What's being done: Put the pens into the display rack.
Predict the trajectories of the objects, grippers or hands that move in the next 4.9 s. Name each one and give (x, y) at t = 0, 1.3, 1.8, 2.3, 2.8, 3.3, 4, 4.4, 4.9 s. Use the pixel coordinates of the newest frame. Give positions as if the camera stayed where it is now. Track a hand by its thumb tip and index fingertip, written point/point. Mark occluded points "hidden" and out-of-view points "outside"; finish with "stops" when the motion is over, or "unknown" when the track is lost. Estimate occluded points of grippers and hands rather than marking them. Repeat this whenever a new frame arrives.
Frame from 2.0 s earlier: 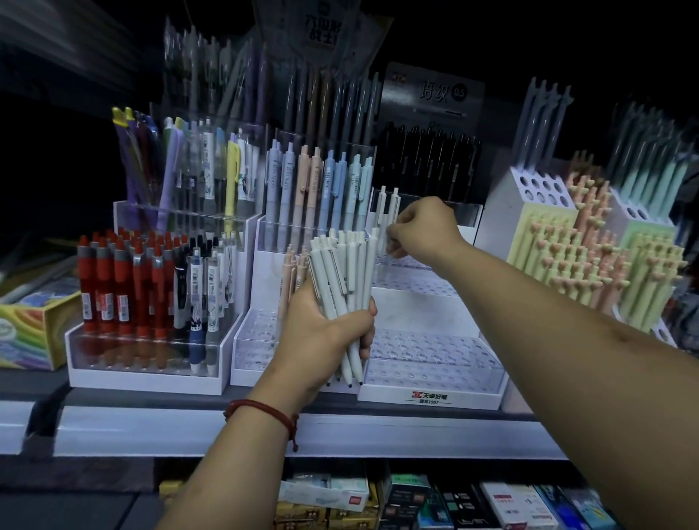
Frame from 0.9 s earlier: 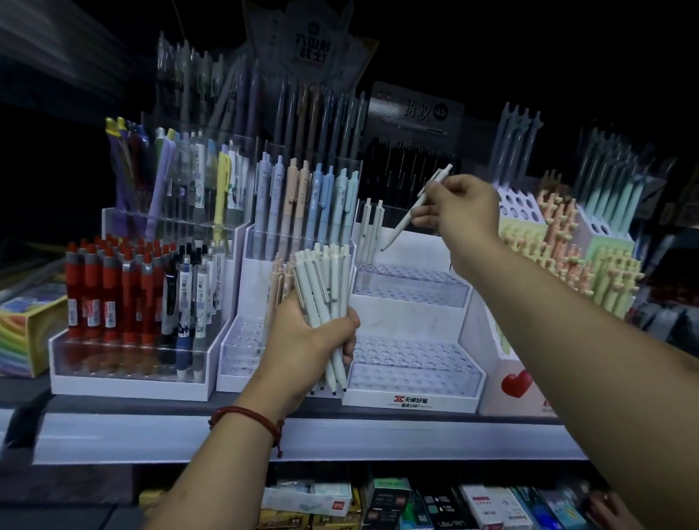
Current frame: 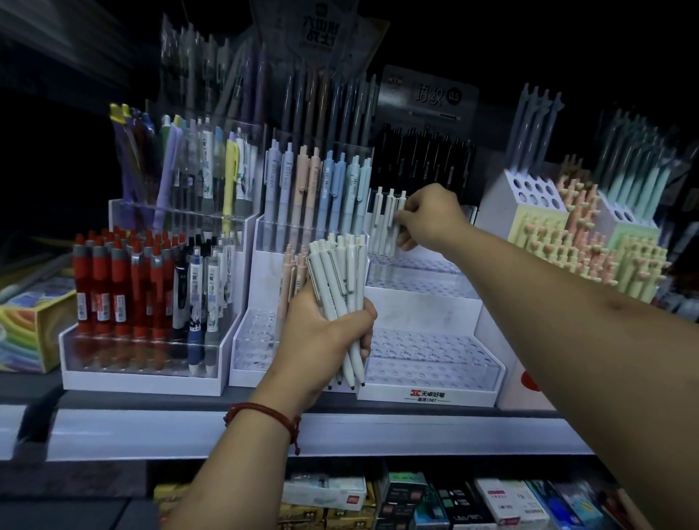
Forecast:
bunch of white pens: (342, 304) (343, 308) (343, 316) (342, 318) (344, 318) (350, 313) (349, 316) stops
white click pen: hidden (375, 267) (440, 225) (449, 225) (417, 224) (409, 224) stops
white click pen: hidden hidden hidden hidden hidden hidden (365, 292) (453, 194) (445, 213)
left hand: (368, 317)/(362, 308) (367, 328)/(362, 304) (371, 335)/(364, 320) (372, 334)/(366, 319) (372, 336)/(367, 322) (375, 328)/(366, 311) (383, 325)/(375, 304) (374, 333)/(365, 319) (372, 337)/(364, 317)
right hand: (401, 214)/(406, 229) (380, 258)/(380, 262) (456, 212)/(457, 221) (463, 213)/(463, 217) (420, 217)/(424, 222) (407, 219)/(413, 229) (363, 293)/(374, 304) (471, 184)/(463, 193) (462, 200)/(453, 210)

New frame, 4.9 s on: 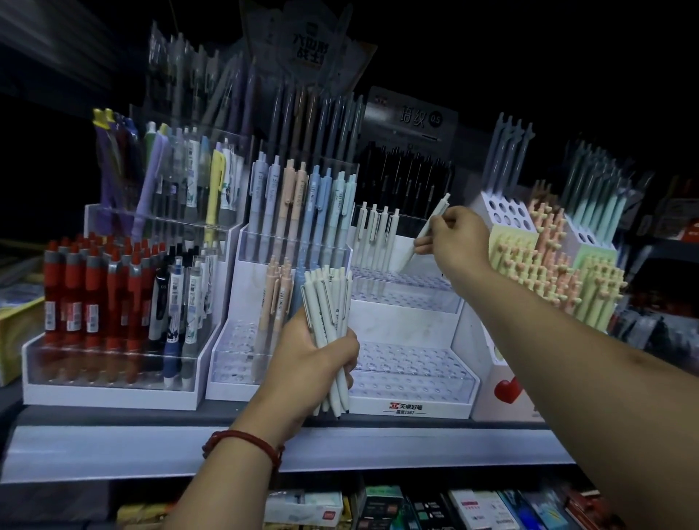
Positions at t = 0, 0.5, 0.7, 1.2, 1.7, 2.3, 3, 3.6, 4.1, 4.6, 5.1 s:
bunch of white pens: (329, 331) (329, 331) (331, 333) (330, 324) (327, 330) (327, 329) (326, 330) (327, 327) (323, 313) (331, 324) (325, 327)
white click pen: (426, 231) (399, 245) stops
white click pen: hidden hidden hidden (315, 319) (448, 213) (430, 230) (415, 242) (403, 244) stops
white click pen: hidden hidden hidden hidden hidden hidden hidden hidden (327, 299) (346, 268) (445, 214)
left hand: (354, 350)/(346, 329) (352, 351)/(346, 333) (353, 349)/(346, 331) (351, 344)/(356, 315) (359, 347)/(345, 332) (365, 340)/(346, 330) (361, 343)/(345, 332) (356, 335)/(347, 321) (340, 325)/(349, 328) (364, 342)/(351, 319) (359, 324)/(340, 317)
right hand: (442, 218)/(433, 227) (413, 236)/(414, 253) (414, 244)/(416, 254) (316, 324)/(344, 328) (455, 203)/(449, 214) (432, 222)/(431, 237) (413, 242)/(421, 260) (316, 294)/(345, 316) (325, 304)/(345, 318) (339, 249)/(346, 271) (451, 198)/(452, 207)

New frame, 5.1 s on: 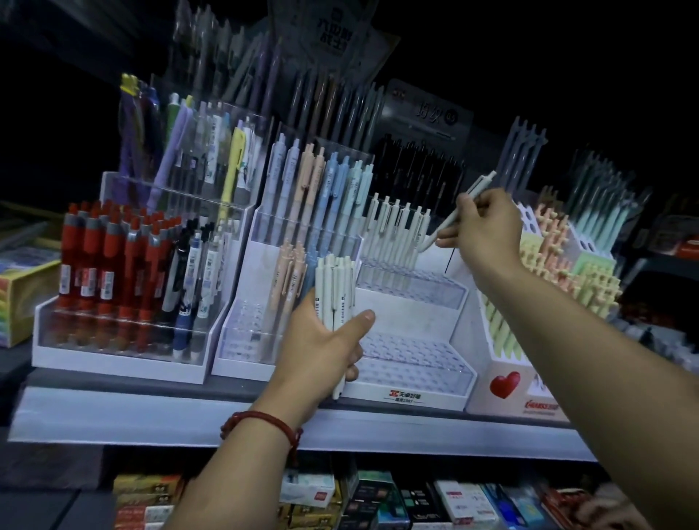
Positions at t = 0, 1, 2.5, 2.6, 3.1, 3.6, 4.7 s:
bunch of white pens: (334, 311) (335, 313) (334, 325) stops
white click pen: (458, 211) (429, 239) stops
white click pen: hidden hidden (450, 207) (456, 217) (449, 232) (441, 243) (440, 242)
left hand: (368, 311)/(349, 303) (367, 314)/(351, 306) (365, 330)/(349, 326) (365, 330)/(349, 327) (365, 333)/(350, 327) (365, 332)/(349, 329) (366, 329)/(359, 321)
right hand: (465, 196)/(464, 204) (424, 243)/(434, 266) (478, 171)/(477, 166) (481, 173)/(481, 169) (468, 196)/(471, 203) (464, 228)/(455, 232) (363, 298)/(368, 307)

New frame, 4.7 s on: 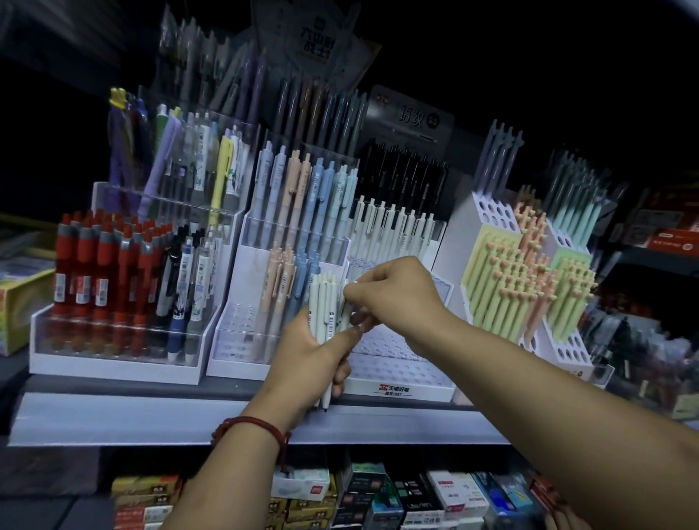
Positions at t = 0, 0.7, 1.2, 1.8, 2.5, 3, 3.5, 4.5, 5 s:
bunch of white pens: (324, 326) (326, 328) (326, 331) (327, 328) (320, 328) (320, 328) (321, 328) (332, 273) (329, 266)
white click pen: (347, 311) (444, 230) (434, 247) hidden hidden hidden hidden (437, 245) (437, 245)
white click pen: hidden hidden hidden hidden (384, 224) (375, 214) (368, 216) (358, 227) (358, 227)
left hand: (355, 326)/(348, 320) (351, 332)/(345, 316) (350, 332)/(347, 313) (352, 331)/(346, 316) (347, 335)/(345, 317) (347, 335)/(345, 317) (348, 336)/(346, 317) (363, 284)/(358, 274) (372, 279)/(308, 237)
right hand: (351, 297)/(356, 306) (470, 206)/(464, 218) (456, 230)/(447, 231) (407, 237)/(408, 234) (404, 207)/(403, 208) (389, 193)/(391, 193) (384, 198)/(386, 204) (363, 259)/(356, 261) (351, 263)/(357, 283)

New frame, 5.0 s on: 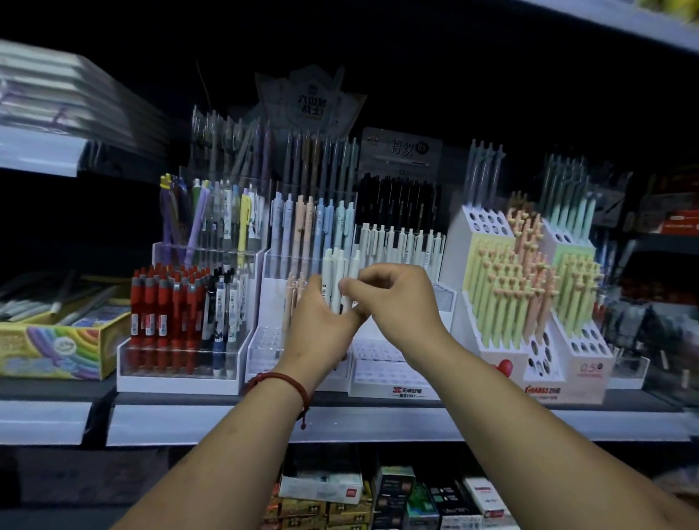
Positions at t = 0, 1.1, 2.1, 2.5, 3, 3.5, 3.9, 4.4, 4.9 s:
bunch of white pens: (333, 286) (315, 314) (311, 317) (312, 317) (312, 317) (319, 304) (318, 316) stops
white click pen: (352, 280) (368, 254) (368, 254) (366, 255) stops
white click pen: hidden hidden hidden hidden hidden (320, 298) (396, 238) (384, 252) (381, 254)
left hand: (368, 293)/(315, 265) (332, 322)/(335, 311) (329, 326)/(333, 312) (329, 328)/(334, 313) (331, 325)/(334, 313) (348, 316)/(337, 298) (334, 330)/(337, 320) stops
right hand: (346, 282)/(352, 297) (372, 247)/(377, 268) (370, 258)/(377, 272) (370, 260)/(377, 274) (373, 264)/(381, 271) (322, 299)/(330, 305) (409, 222)/(411, 228) (385, 242)/(389, 251) (381, 251)/(389, 262)

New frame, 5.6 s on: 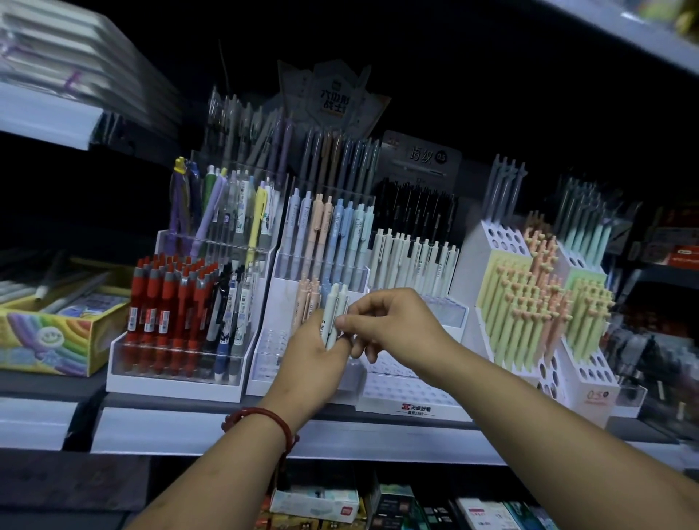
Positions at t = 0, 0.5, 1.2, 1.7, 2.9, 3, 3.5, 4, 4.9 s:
bunch of white pens: (332, 319) (338, 322) (338, 327) (331, 334) (321, 335) stops
white click pen: (340, 317) (348, 318) (348, 328) (420, 243) (406, 260) stops
white click pen: hidden hidden hidden hidden hidden hidden (352, 303) (434, 252) (421, 258)
left hand: (341, 330)/(354, 329) (348, 336)/(354, 323) (357, 350)/(343, 333) (346, 342)/(349, 344) (344, 340)/(340, 350) (343, 339)/(338, 350) (344, 344)/(337, 357) stops
right hand: (339, 322)/(346, 331) (355, 310)/(359, 300) (350, 338)/(356, 344) (439, 230)/(437, 233) (380, 277)/(382, 277) (347, 310)/(349, 310) (368, 287)/(361, 292) (451, 227)/(446, 236) (431, 239)/(427, 251)

